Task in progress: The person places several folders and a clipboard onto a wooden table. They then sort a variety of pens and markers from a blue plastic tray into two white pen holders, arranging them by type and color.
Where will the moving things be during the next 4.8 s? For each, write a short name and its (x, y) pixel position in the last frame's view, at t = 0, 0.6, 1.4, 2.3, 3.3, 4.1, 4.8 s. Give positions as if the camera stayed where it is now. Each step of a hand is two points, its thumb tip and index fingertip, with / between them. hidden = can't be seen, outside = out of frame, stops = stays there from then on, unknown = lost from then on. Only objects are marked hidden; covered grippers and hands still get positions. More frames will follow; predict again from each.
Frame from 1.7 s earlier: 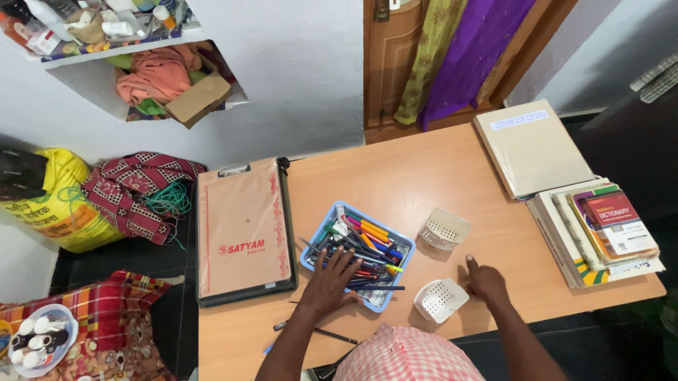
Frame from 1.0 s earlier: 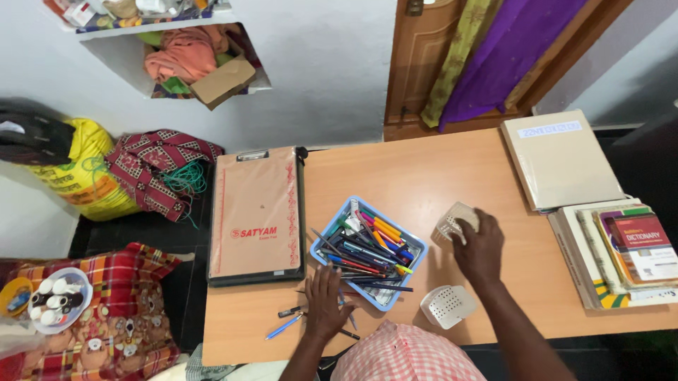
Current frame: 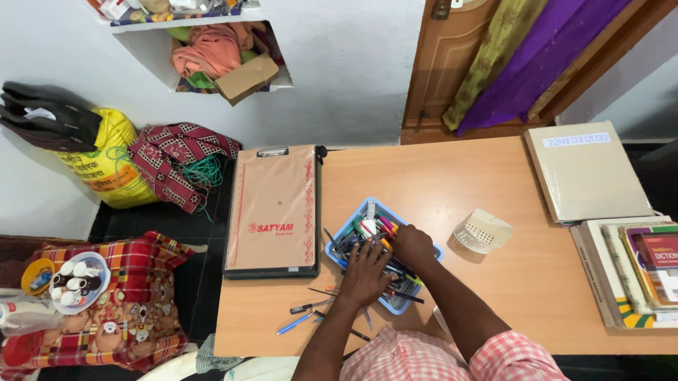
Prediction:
cream perforated pen holder: (482, 232) (482, 232) (482, 232) (482, 232) (482, 232) (482, 232) (489, 244)
bunch of colored markers: (388, 230) (384, 227) (388, 227) (385, 231) (454, 250) (504, 218) (492, 223)
left hand: (396, 276)/(388, 250) (395, 280)/(389, 256) (394, 281)/(390, 255) (384, 214)/(357, 203) (463, 267)/(426, 213) (475, 265)/(470, 237) (476, 269)/(488, 254)
right hand: (389, 239)/(401, 237) (390, 241)/(397, 238) (388, 245)/(402, 233) (424, 224)/(405, 225) (441, 262)/(450, 240) (506, 222)/(511, 211) (495, 227)/(491, 219)

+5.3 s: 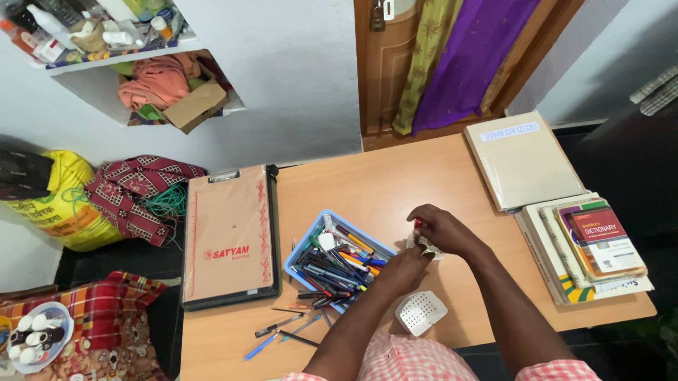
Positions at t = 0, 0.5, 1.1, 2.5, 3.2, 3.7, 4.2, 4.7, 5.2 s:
yellow marker: hidden hidden (355, 264) (383, 221) (439, 240) hidden hidden hidden hidden
left hand: (425, 276)/(431, 255) (421, 282)/(428, 260) (366, 292)/(369, 282) (342, 294)/(344, 284) (402, 243)/(409, 224) (415, 240)/(426, 228) (414, 239)/(417, 219) (430, 240)/(414, 232) (420, 236)/(420, 226)
right hand: (417, 231)/(409, 218) (421, 222)/(416, 211) (355, 241)/(349, 234) (385, 213)/(395, 193) (448, 241)/(444, 219) (431, 247)/(433, 213) (448, 248)/(443, 211) (437, 243)/(439, 226) (434, 229)/(437, 215)

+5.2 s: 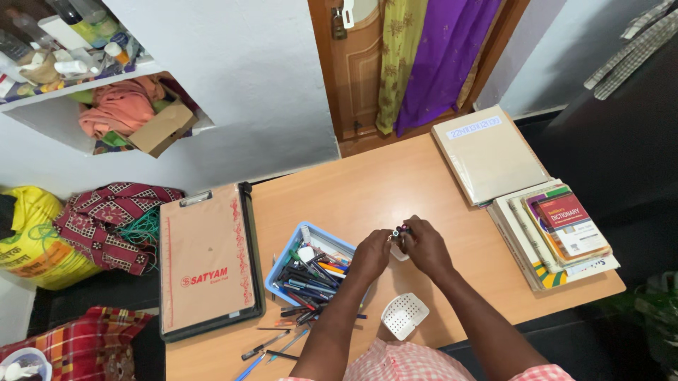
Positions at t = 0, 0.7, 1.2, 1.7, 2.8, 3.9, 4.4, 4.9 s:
cream perforated pen holder: (399, 249) (413, 232) (414, 219) (418, 168) (413, 159) stops
white perforated pen holder: (405, 315) (405, 315) (405, 315) (405, 315) (394, 318) (403, 263) stops
bunch of colored markers: (399, 233) (407, 233) (410, 216) (416, 159) (409, 149) stops
bunch of assorted pens and pencils: (271, 348) (271, 348) (271, 348) (271, 348) (271, 348) (274, 346) (277, 346) (289, 342)
left hand: (392, 242)/(391, 232) (410, 248)/(391, 219) (408, 239)/(377, 212) (399, 251)/(382, 231) (321, 287)/(322, 277) (244, 371)/(241, 365) (243, 366)/(241, 359) (253, 359)/(248, 344)
right hand: (404, 234)/(406, 220) (436, 238)/(422, 208) (423, 228)/(419, 196) (428, 171)/(428, 143) (400, 299)/(389, 290) (294, 357)/(287, 354) (286, 354)/(284, 348) (308, 351)/(307, 339)

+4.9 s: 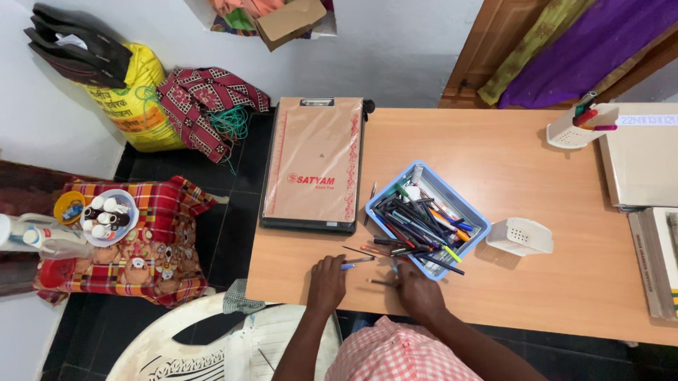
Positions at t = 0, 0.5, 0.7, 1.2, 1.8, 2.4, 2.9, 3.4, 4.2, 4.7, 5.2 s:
bunch of assorted pens and pencils: (366, 269) (368, 267) (364, 261) (380, 264) (395, 251) (396, 256) (423, 234) (518, 254) (556, 220) (523, 221) (520, 221)
thin pen refill: (358, 251) (358, 251) (358, 251) (358, 251) (358, 251) (302, 262) (325, 246) hidden hidden hidden hidden
left hand: (344, 271)/(342, 256) (340, 266)/(341, 259) (339, 268)/(342, 258) (352, 258)/(357, 253) (391, 246)/(398, 245) (304, 262)/(294, 257) (321, 256)/(321, 244) (490, 236)/(494, 233) (521, 211)/(523, 205) stops
right hand: (400, 283)/(401, 271) (391, 285)/(395, 278) (390, 271)/(388, 259) (408, 285)/(409, 279) (400, 264)/(394, 255) (391, 262)/(388, 263) (420, 233)/(417, 223) (502, 253)/(499, 250) (551, 220)/(546, 217) (528, 224)/(530, 214) (565, 226)/(551, 197)

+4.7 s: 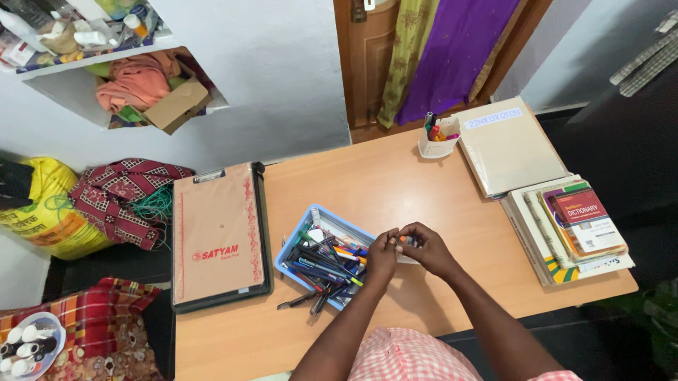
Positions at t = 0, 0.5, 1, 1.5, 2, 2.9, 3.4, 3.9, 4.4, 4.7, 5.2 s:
white perforated pen holder: (408, 252) (416, 249) (423, 241) (414, 239) (417, 241) (408, 250) (414, 241) (406, 246) (412, 239) stops
bunch of assorted pens and pencils: (407, 241) (407, 241) (433, 228) (420, 233) (419, 234) (431, 224) (420, 237) (413, 234) (415, 234) (419, 235) (415, 241)
left hand: (393, 240)/(396, 231) (395, 239)/(398, 232) (393, 235)/(396, 226) (418, 255)/(406, 241) (399, 242)/(403, 231) (398, 236)/(400, 229) (394, 238)/(398, 230) (395, 238)/(397, 231) (397, 236)/(394, 231) (397, 231)/(401, 224) (395, 255)/(392, 241)
right hand: (400, 247)/(401, 237) (428, 240)/(413, 218) (444, 244)/(444, 231) (427, 248)/(434, 237) (433, 225)/(436, 222) (410, 246)/(403, 238) (433, 234)/(436, 226) (412, 245)/(410, 246) (430, 244)/(426, 235) (433, 234)/(430, 225) (417, 240)/(420, 227)

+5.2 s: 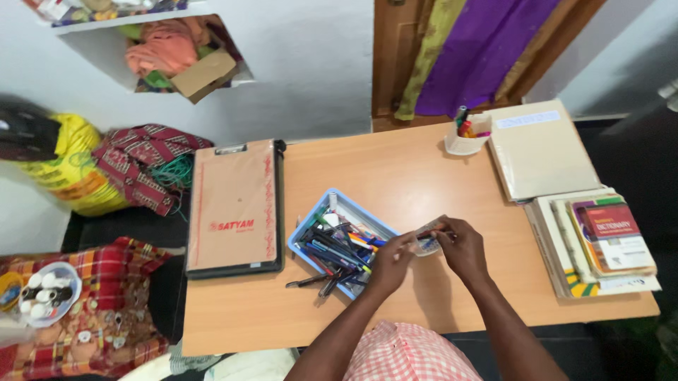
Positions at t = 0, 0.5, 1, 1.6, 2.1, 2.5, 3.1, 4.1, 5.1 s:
bunch of black pens: hidden (326, 247) (318, 234) (279, 264) (297, 255) (293, 256) (294, 261) (294, 253) (260, 262)
left hand: (411, 246)/(410, 232) (293, 259)/(293, 252) (280, 269)/(278, 262) (277, 249)/(283, 247) (292, 245)/(299, 240) (291, 243)/(293, 240) (292, 247)/(293, 243) (296, 243)/(299, 236) (253, 246)/(255, 247)
right hand: (436, 233)/(441, 220) (347, 251)/(349, 248) (338, 250)/(338, 243) (323, 268)/(324, 265) (315, 269)/(316, 265) (330, 266)/(332, 263) (329, 266)/(332, 268) (309, 261)/(306, 252) (315, 281)/(316, 282)

